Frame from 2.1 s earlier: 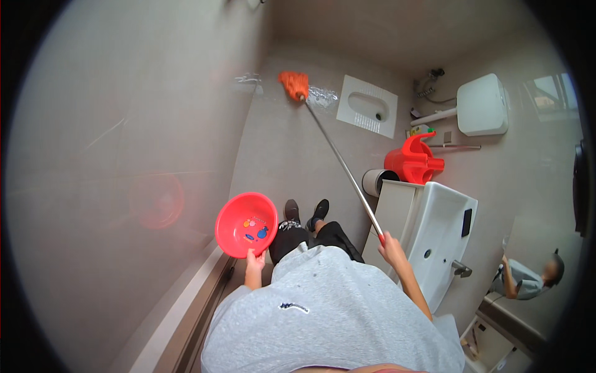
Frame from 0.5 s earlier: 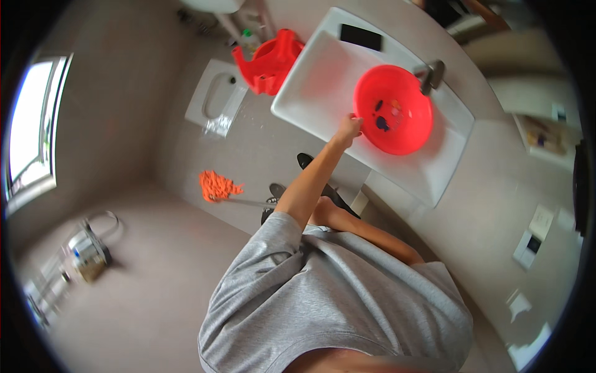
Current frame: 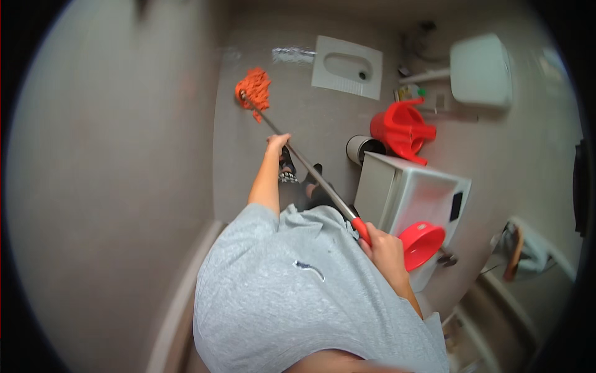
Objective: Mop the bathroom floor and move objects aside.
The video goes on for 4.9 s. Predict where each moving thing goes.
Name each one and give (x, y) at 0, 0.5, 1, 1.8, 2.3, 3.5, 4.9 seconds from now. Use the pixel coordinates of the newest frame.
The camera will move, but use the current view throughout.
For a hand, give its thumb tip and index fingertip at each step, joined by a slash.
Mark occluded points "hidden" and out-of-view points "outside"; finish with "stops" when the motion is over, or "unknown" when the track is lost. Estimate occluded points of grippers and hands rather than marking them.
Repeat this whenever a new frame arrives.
orange string mop with metal pole: (293, 149) (289, 138) (272, 121) outside (282, 1) outside (278, 136)
left hand: (288, 136)/(282, 135) (291, 125)/(291, 125) (261, 144)/(262, 147) (308, 5)/(305, 6) (288, 11)/(286, 13) (260, 16)/(261, 15) (262, 136)/(261, 138)
right hand: (364, 240)/(370, 230) (400, 137)/(383, 116) (349, 52)/(343, 41) outside outside outside (227, 38)/(206, 53)

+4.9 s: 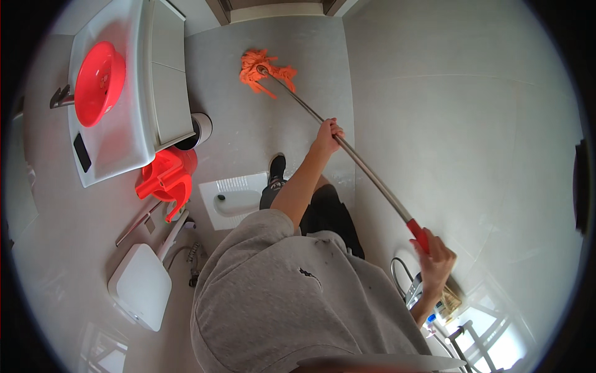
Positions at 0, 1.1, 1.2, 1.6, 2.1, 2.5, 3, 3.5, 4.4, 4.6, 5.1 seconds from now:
orange string mop with metal pole: (335, 136) (425, 71) (402, 62) (288, 40) (288, 15) (378, 14) (416, 4) (312, 25) (369, 73) (415, 104) (418, 121)
left hand: (338, 121)/(338, 119) (421, 78)/(416, 77) (399, 70)/(394, 70) (284, 53)/(287, 54) (276, 46)/(280, 49) (363, 33)/(365, 35) (416, 25)/(416, 27) (321, 41)/(327, 40) (347, 78)/(347, 77) (390, 106)/(389, 105) (403, 121)/(402, 121)
right hand: (416, 242)/(430, 231) (531, 178)/(539, 169) (517, 149)/(524, 139) (403, 30)/(415, 24) (396, 23)/(404, 27) (502, 33)/(505, 37) unknown

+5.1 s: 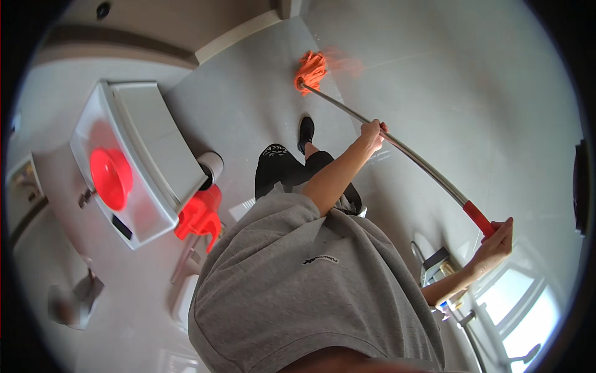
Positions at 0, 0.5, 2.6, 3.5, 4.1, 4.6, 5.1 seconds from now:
orange string mop with metal pole: (382, 132) (277, 165) (312, 225) (319, 208) (378, 138) (315, 87) (310, 73)
left hand: (379, 123)/(378, 123) (288, 143)/(290, 144) (311, 181)/(310, 182) (296, 179)/(297, 179) (361, 119)/(359, 121) (342, 100)/(341, 103) (323, 93)/(319, 95)
right hand: (510, 221)/(493, 227) (380, 181)/(384, 198) (386, 295)/(395, 296) (420, 235)/(421, 240) (504, 256)/(491, 248) (425, 123)/(408, 161) (511, 136)/(481, 168)

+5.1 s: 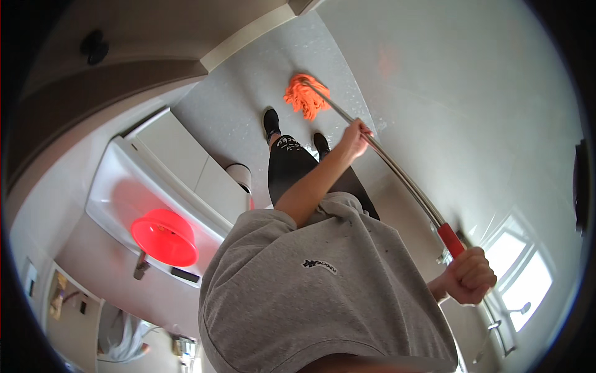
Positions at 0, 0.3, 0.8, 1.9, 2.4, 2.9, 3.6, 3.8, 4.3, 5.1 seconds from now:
orange string mop with metal pole: (368, 138) (410, 148) (448, 196) (450, 266) (461, 202) (423, 265) (403, 315) (434, 216) (443, 197) (431, 230)
left hand: (363, 123)/(360, 126) (336, 115)/(329, 117) (363, 133)/(360, 129) (396, 196)/(399, 194) (386, 137)/(380, 137) (371, 155)/(372, 155) (372, 190)/(369, 190) (406, 172)/(405, 175) (421, 158)/(414, 160) (436, 208)/(429, 202)
right hand: (484, 284)/(469, 283) (469, 251)/(455, 253) (462, 254)/(451, 254) (457, 308)/(445, 307) (467, 209)/(460, 220) (432, 253)/(422, 257) (430, 296)/(431, 295) (390, 238)/(389, 242) (261, 126)/(258, 122) (238, 89)/(242, 85)

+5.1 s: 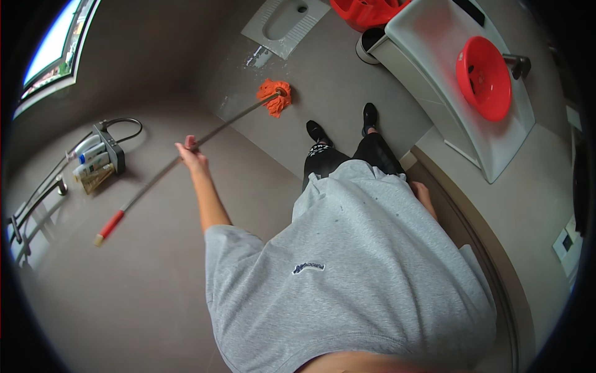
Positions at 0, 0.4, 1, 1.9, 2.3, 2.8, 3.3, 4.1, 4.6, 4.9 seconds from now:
orange string mop with metal pole: (191, 149) (141, 140) (118, 162) (166, 178) (193, 167) (197, 163) (203, 167) stops
metal faucet lever: (522, 66) (522, 66) (522, 66) (522, 66) (522, 66) (522, 66) (522, 66) (524, 74) (530, 79) (530, 79)
left hand: (177, 141)/(189, 137) (114, 137)/(120, 140) (93, 159)/(97, 166) (147, 175)/(154, 172) (163, 177)/(180, 173) (176, 163)/(190, 171) (293, 121)/(289, 119) (331, 84)/(327, 88) (391, 53)/(386, 60) (479, 59)/(476, 65)
right hand: (416, 185)/(412, 184) (411, 188)/(407, 188) (406, 174)/(402, 174) (412, 171)/(408, 172) (404, 190)/(403, 186) (389, 191)/(388, 188) (413, 167)/(407, 166) (527, 101)/(520, 92) (524, 110)/(518, 101) (495, 113)/(489, 104)

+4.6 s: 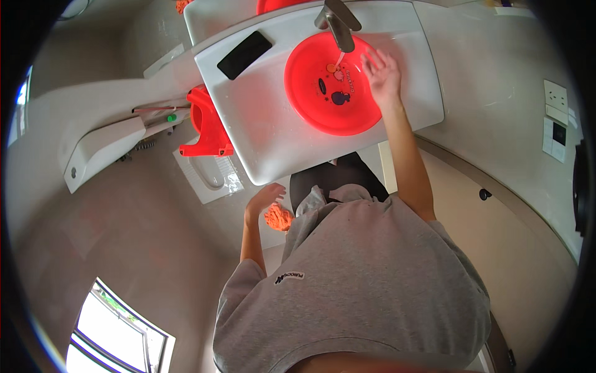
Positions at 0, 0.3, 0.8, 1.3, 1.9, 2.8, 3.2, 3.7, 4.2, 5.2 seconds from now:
left hand: (279, 183)/(284, 182) (308, 82)/(315, 83) (341, 42)/(338, 53) (295, 102)/(299, 98) (320, 287)/(322, 285) (317, 279)/(324, 274) (295, 291)/(291, 284) outside (336, 263)/(332, 260) (349, 358)/(348, 362)
right hand: (391, 52)/(376, 46) (377, 97)/(364, 93) (383, 125)/(371, 120) (361, 93)/(354, 92) (320, 58)/(319, 60) (384, 67)/(376, 61) (369, 108)/(361, 105) outside (272, 238)/(269, 228) (357, 353)/(370, 356)

